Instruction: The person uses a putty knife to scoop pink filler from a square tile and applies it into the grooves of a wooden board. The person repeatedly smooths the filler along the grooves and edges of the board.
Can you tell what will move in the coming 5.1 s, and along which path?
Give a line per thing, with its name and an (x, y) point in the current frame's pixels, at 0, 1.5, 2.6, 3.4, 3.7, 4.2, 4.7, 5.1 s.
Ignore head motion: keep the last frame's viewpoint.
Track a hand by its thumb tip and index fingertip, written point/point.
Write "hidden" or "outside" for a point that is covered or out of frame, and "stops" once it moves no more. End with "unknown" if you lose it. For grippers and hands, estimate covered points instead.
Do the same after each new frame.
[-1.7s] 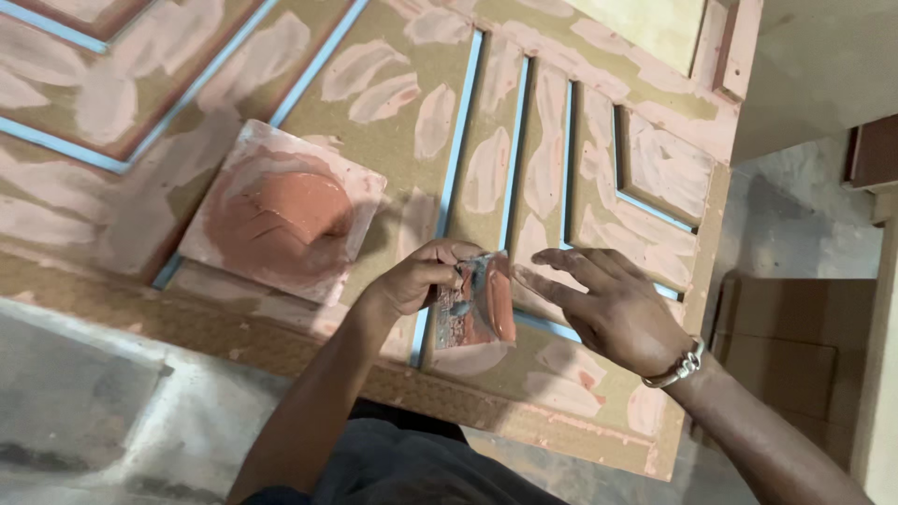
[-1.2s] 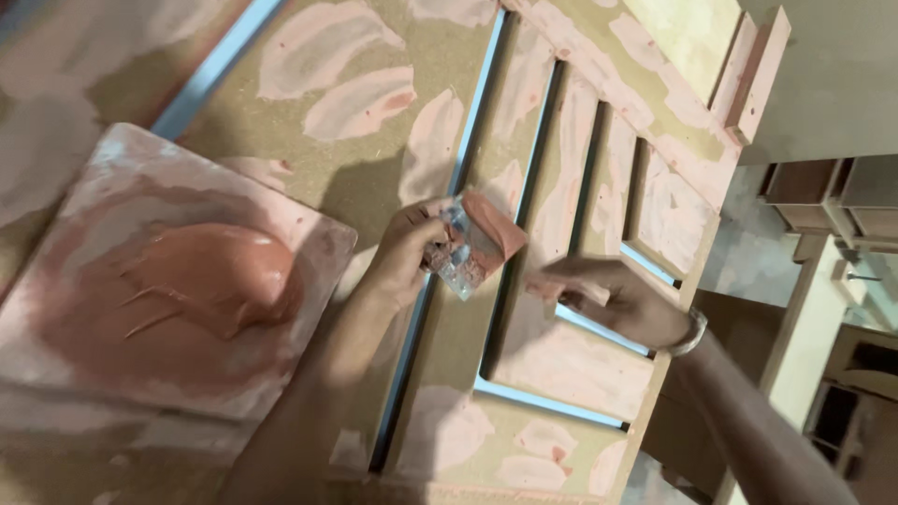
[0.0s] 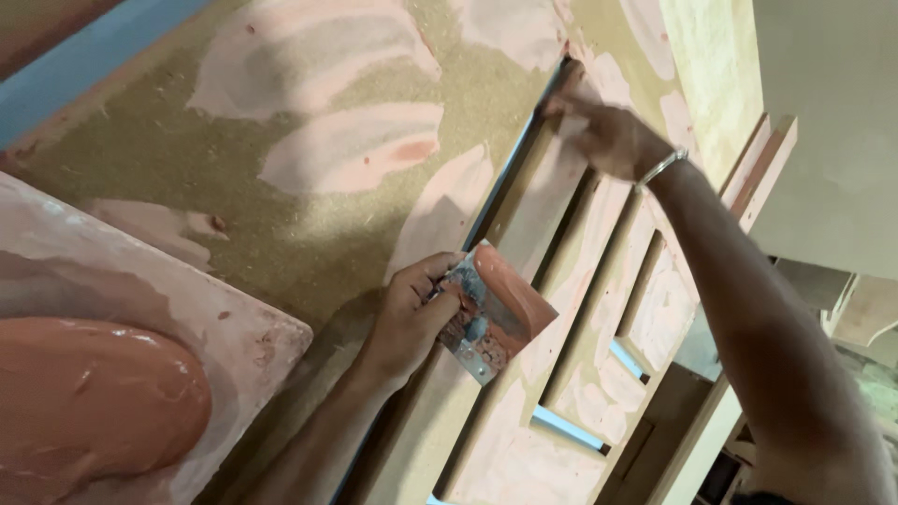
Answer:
small metal putty knife: (494, 311) (463, 336) (392, 457) (415, 466) (392, 483) outside outside outside
left hand: (459, 290)/(482, 270) (429, 322)/(454, 296) (360, 424)/(384, 411) (395, 441)/(428, 414) (363, 461)/(395, 432) (347, 484)/(376, 466) outside/(318, 491) outside/(293, 496)
right hand: (573, 145)/(552, 110) (570, 143)/(560, 81) (496, 290)/(485, 223) outside (482, 348)/(449, 286) (488, 330)/(469, 270) (432, 450)/(404, 382) (456, 428)/(429, 379)

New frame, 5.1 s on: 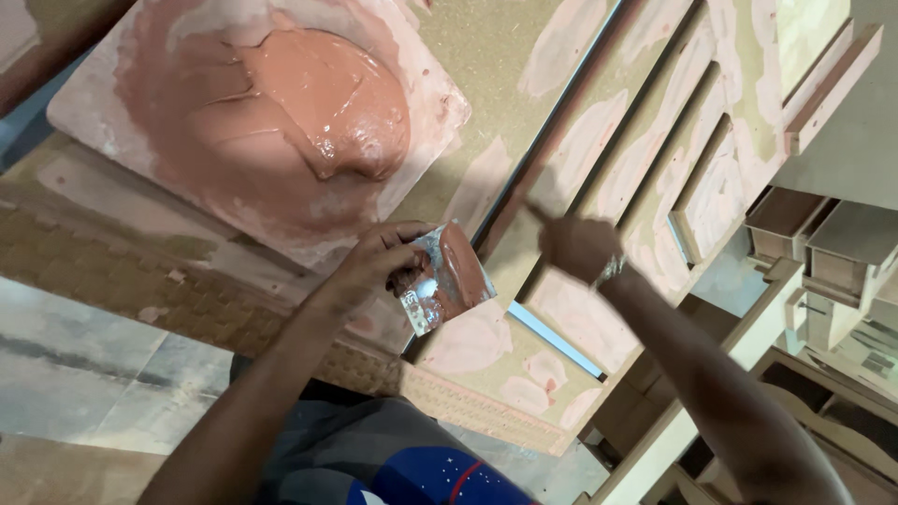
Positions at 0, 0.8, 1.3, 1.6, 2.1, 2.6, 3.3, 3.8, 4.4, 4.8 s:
small metal putty knife: (443, 278) (450, 429) (455, 341) (435, 288) (430, 291) (422, 293) (415, 328) (396, 338) (447, 462) (481, 498)
left hand: (418, 252)/(443, 237) (443, 400)/(475, 389) (445, 319)/(464, 302) (411, 268)/(430, 249) (404, 270)/(427, 251) (392, 275)/(413, 257) (387, 309)/(407, 290) (364, 323)/(389, 303) (442, 434)/(458, 427) (486, 471)/(515, 467)
right hand: (547, 236)/(528, 197) (524, 481)/(512, 453) (521, 464)/(505, 430) (512, 282)/(501, 242) (510, 277)/(497, 224) (450, 368)/(427, 328) (473, 320)/(468, 298) (447, 375)/(431, 331) outside/(522, 498) outside

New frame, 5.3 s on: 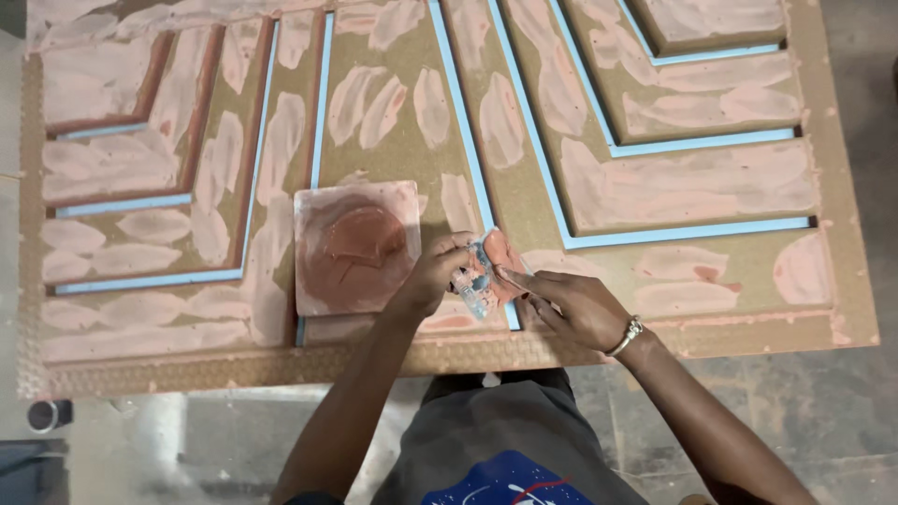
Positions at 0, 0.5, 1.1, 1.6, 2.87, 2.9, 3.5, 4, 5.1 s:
small metal putty knife: (488, 274) (429, 135) (408, 64) (390, 67) (412, 155) (419, 167) (430, 171) (395, 128) (398, 163)
left hand: (472, 256)/(485, 248) (408, 132)/(421, 115) (394, 55)/(401, 45) (377, 61)/(388, 49) (396, 136)/(410, 125) (402, 143)/(416, 132) (418, 148)/(428, 143) (384, 120)/(393, 110) (388, 152)/(398, 144)
right hand: (538, 308)/(504, 269) (454, 83)/(458, 67) (406, 25)/(424, 13) (400, 20)/(425, 4) (469, 115)/(453, 79) (477, 119)/(454, 77) (494, 155)/(469, 126) (430, 74)/(436, 60) (465, 175)/(478, 143)

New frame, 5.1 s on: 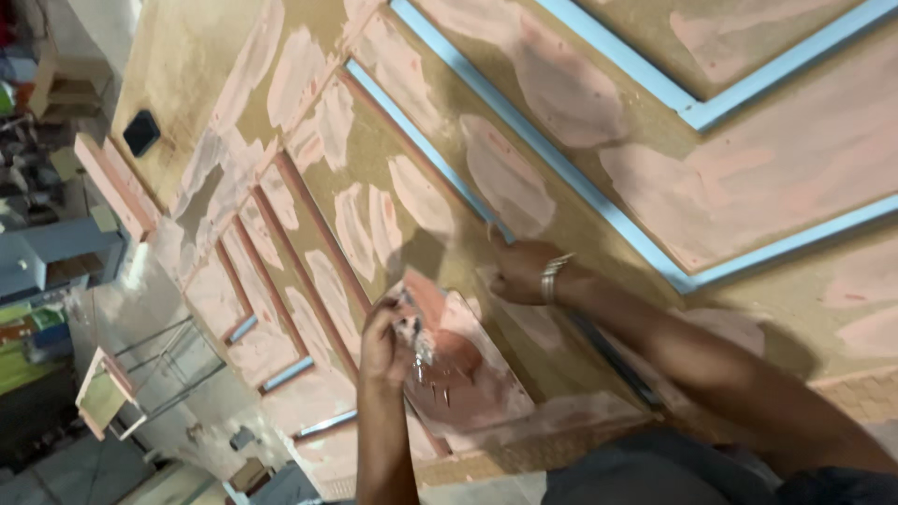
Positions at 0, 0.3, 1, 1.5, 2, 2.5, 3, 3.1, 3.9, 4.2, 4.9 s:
small metal putty knife: (417, 314) (507, 364) (427, 313) (431, 309) (422, 327) (509, 394) (563, 485) (560, 502) (491, 385) (491, 380) (535, 414)
left hand: (399, 316)/(406, 288) (470, 343)/(481, 310) (412, 315)/(416, 296) (412, 311)/(422, 283) (406, 329)/(413, 302) (482, 375)/(492, 348) (534, 463)/(556, 445) (537, 475)/(558, 460) (476, 392)/(481, 362) (475, 387)/(484, 358) (510, 408)/(520, 379)
right hand: (494, 282)/(492, 219) (556, 369)/(494, 313) (506, 267)/(493, 234) (484, 269)/(484, 215) (469, 254)/(476, 205) (585, 421)/(561, 384) outside outside (528, 317)/(532, 267) (523, 318)/(536, 265) (632, 461)/(635, 390)

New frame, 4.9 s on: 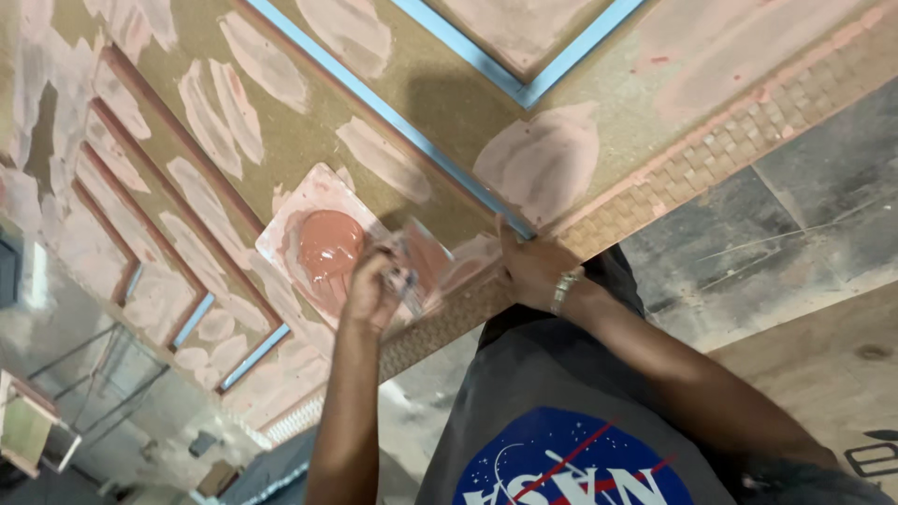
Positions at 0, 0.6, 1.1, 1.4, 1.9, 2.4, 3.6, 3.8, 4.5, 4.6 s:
small metal putty knife: (418, 267) (472, 302) (411, 252) (415, 259) (417, 263) (446, 281) (485, 344) (497, 337) (475, 356) (477, 364)
left hand: (391, 262)/(399, 236) (456, 276)/(472, 260) (388, 257)/(391, 230) (394, 262)/(401, 239) (399, 267)/(403, 240) (421, 282)/(428, 256) (462, 335)/(469, 312) (473, 331)/(478, 307) (454, 344)/(466, 325) (461, 351)/(473, 338)
right hand: (505, 283)/(504, 220) (525, 296)/(471, 259) (481, 240)/(475, 196) (506, 269)/(506, 213) (484, 262)/(502, 201) (496, 310)/(526, 257) (557, 274)/(539, 243) (549, 270)/(536, 244) (519, 340)/(451, 333) (492, 348)/(426, 341)

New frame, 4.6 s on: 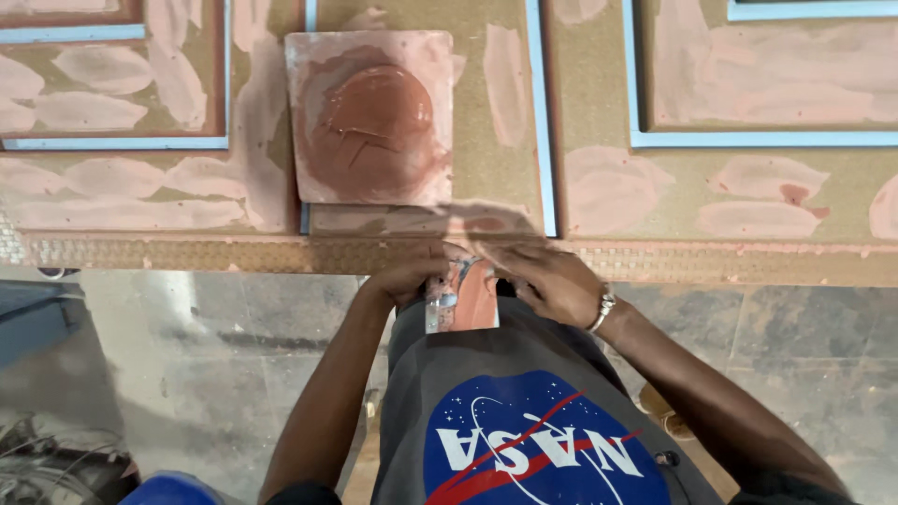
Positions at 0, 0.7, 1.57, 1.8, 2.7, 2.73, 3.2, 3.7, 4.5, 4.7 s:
small metal putty knife: (462, 295) (361, 295) (490, 214) (488, 214) (362, 150) (362, 142) (374, 153) (436, 163) (793, 428) (800, 401)
left hand: (454, 275)/(473, 270) (365, 265)/(381, 257) (406, 238)/(423, 241) (369, 210)/(379, 206) (337, 187)/(327, 162) (337, 187)/(326, 162) (333, 193)/(326, 170) (372, 229)/(396, 221) (801, 394)/(826, 405) (833, 366)/(868, 369)
right hand: (524, 284)/(485, 243) (377, 315)/(351, 244) (503, 230)/(501, 214) (488, 217)/(485, 207) (377, 175)/(370, 154) (367, 167)/(361, 146) (374, 181)/(370, 164) (461, 177)/(449, 176) outside outside

